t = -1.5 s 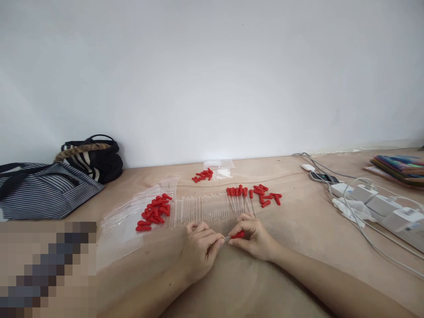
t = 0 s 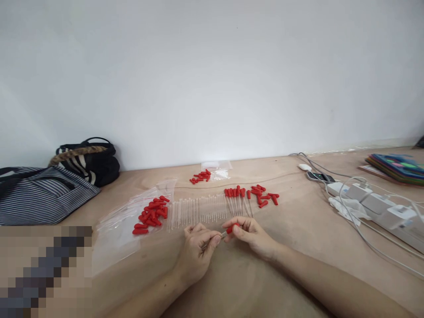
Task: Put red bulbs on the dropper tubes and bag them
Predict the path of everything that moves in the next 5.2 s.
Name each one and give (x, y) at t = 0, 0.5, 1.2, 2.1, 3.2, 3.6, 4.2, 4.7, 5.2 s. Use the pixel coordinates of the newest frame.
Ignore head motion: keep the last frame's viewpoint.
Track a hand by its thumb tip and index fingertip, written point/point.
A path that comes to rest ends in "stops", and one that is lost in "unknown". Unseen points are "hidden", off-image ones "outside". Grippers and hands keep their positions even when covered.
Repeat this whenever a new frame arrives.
red rubber bulb: (233, 229) (252, 182) (247, 191) (249, 194) stops
clear dropper tube: (222, 236) (252, 198) (251, 206) (252, 210) (252, 210) hidden hidden hidden hidden
red rubber bulb: (262, 205) (262, 205) (262, 205) (262, 205) (266, 202) (231, 227) (227, 236) stops
clear dropper tube: hidden hidden hidden (169, 220) (211, 241) (214, 235) (217, 239) stops
left hand: (219, 237)/(224, 244) (213, 236)/(217, 235) (204, 227)/(204, 230) (181, 204)/(178, 211) (208, 240)/(208, 244) (209, 235)/(214, 240) (212, 240)/(217, 244) stops
right hand: (231, 232)/(224, 232) (246, 189)/(248, 186) (243, 194)/(249, 189) (266, 197)/(268, 198) (267, 204)/(265, 204) (230, 230)/(227, 232) (225, 240)/(222, 239) (223, 242)/(222, 240) (219, 242)/(219, 242)

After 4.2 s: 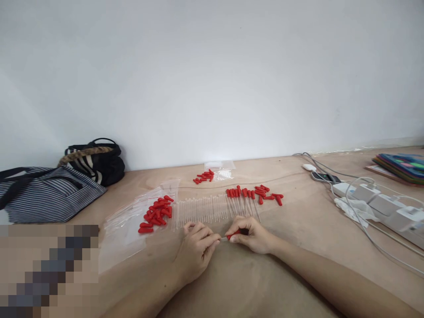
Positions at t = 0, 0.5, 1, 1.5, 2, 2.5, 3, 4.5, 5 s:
red rubber bulb: (233, 235) (237, 234) (236, 236) (234, 235) (235, 236) (239, 212) (249, 187) hidden hidden
clear dropper tube: (221, 238) (222, 238) (220, 239) (221, 239) (222, 241) (233, 237) (249, 204) hidden hidden
left hand: (216, 239)/(221, 244) (216, 239)/(222, 243) (216, 239)/(222, 244) (218, 239)/(221, 246) (220, 241)/(223, 250) (221, 243)/(228, 240) (213, 235)/(216, 236) (179, 209)/(173, 217) (177, 206)/(173, 215)
right hand: (229, 240)/(226, 238) (227, 242)/(226, 239) (223, 242)/(223, 241) (226, 242)/(225, 238) (226, 247)/(228, 239) (237, 214)/(235, 208) (244, 190)/(247, 189) (271, 197)/(270, 200) (268, 200)/(264, 201)

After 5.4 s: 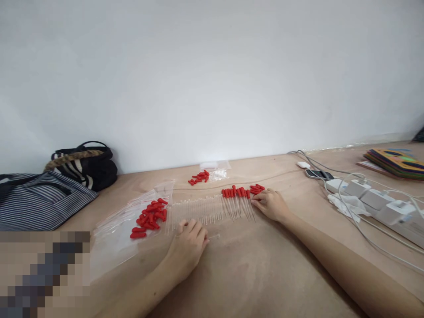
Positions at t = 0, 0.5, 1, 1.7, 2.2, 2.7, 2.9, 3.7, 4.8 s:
red rubber bulb: (254, 199) (260, 195) (224, 235) (227, 238) (228, 239) (227, 236) (226, 232) (230, 187) hidden
clear dropper tube: (211, 237) (215, 245) (213, 239) (216, 242) (217, 242) (218, 241) (218, 239) (235, 204) hidden
left hand: (205, 236)/(203, 242) (211, 246)/(210, 247) (208, 239)/(208, 244) (214, 243)/(217, 248) (215, 243)/(218, 248) (216, 242)/(216, 251) (216, 241)/(219, 249) (209, 241)/(211, 245) (174, 207)/(170, 214)
right hand: (253, 201)/(253, 202) (256, 198)/(254, 193) (225, 238)/(223, 238) (224, 243)/(225, 244) (220, 245)/(220, 244) (222, 241)/(223, 240) (224, 239)/(223, 233) (228, 189)/(228, 186) (272, 191)/(273, 192)

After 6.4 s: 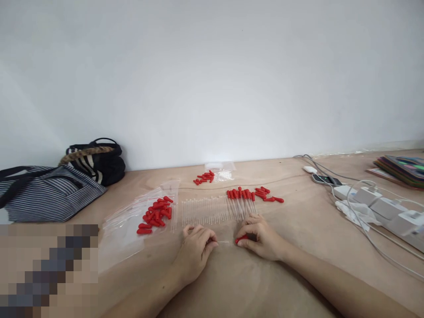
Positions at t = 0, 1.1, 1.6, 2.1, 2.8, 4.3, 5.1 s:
red rubber bulb: (240, 239) (237, 240) (239, 240) (236, 238) (235, 231) hidden hidden
left hand: (214, 241)/(215, 247) (219, 242)/(222, 248) (220, 244)/(222, 249) (221, 242)/(224, 250) (221, 239)/(224, 247) (179, 210)/(175, 212) (179, 203)/(174, 214)
right hand: (238, 245)/(238, 245) (231, 244)/(232, 246) (228, 249)/(230, 248) (227, 249)/(225, 238) (226, 241)/(230, 236) (272, 195)/(276, 198) (279, 200)/(280, 199)

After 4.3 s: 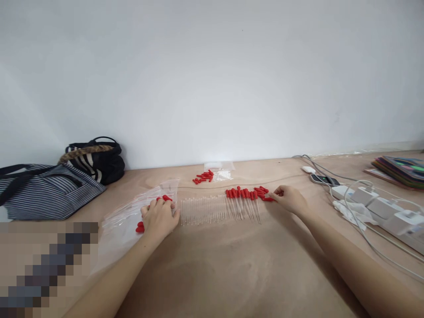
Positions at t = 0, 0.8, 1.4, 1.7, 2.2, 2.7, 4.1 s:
red rubber bulb: (276, 197) (280, 196) (270, 189) (232, 231) (231, 233) (232, 236) (232, 231)
clear dropper tube: (175, 216) (173, 217) (217, 235) (219, 237) stops
left hand: (178, 209)/(174, 211) (178, 202)/(173, 213) (211, 235)/(216, 240) (213, 238)/(219, 241) (212, 236)/(218, 239) (215, 239)/(220, 243) (217, 238)/(224, 240)
right hand: (271, 195)/(275, 198) (277, 200)/(278, 199) (265, 193)/(263, 189) (229, 238)/(229, 236) (227, 238)/(226, 238) (226, 243)/(226, 243) (227, 241)/(226, 232)

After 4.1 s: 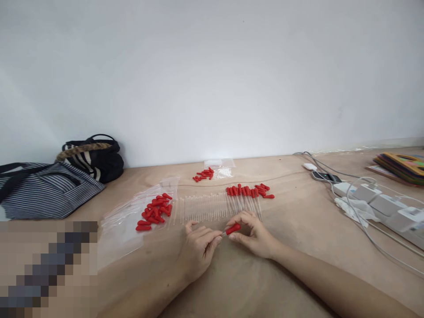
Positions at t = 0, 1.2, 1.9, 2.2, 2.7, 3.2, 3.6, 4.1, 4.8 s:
red rubber bulb: (233, 229) (254, 194) hidden hidden hidden hidden hidden hidden hidden
clear dropper tube: (222, 235) (258, 209) hidden hidden hidden hidden hidden hidden hidden
red rubber bulb: (269, 196) (269, 196) (269, 196) (269, 196) (271, 191) (230, 232) (232, 233) (234, 235) (236, 230)
clear dropper tube: hidden hidden (177, 212) (175, 216) (212, 219) (218, 233) (220, 236) (222, 237) (224, 233)
left hand: (218, 236)/(225, 238) (178, 210)/(174, 211) (178, 201)/(171, 204) (177, 198)/(174, 206) (207, 221)/(211, 226) (214, 233)/(217, 237) (216, 236)/(221, 239) (220, 237)/(224, 241) (217, 233)/(222, 239)
right hand: (228, 239)/(227, 230) (252, 187)/(254, 186) (277, 193)/(276, 193) (270, 198)/(269, 195) (268, 194)/(263, 192) (228, 237)/(225, 236) (228, 237)/(227, 239) (225, 240)/(225, 239) (230, 234)/(225, 231)

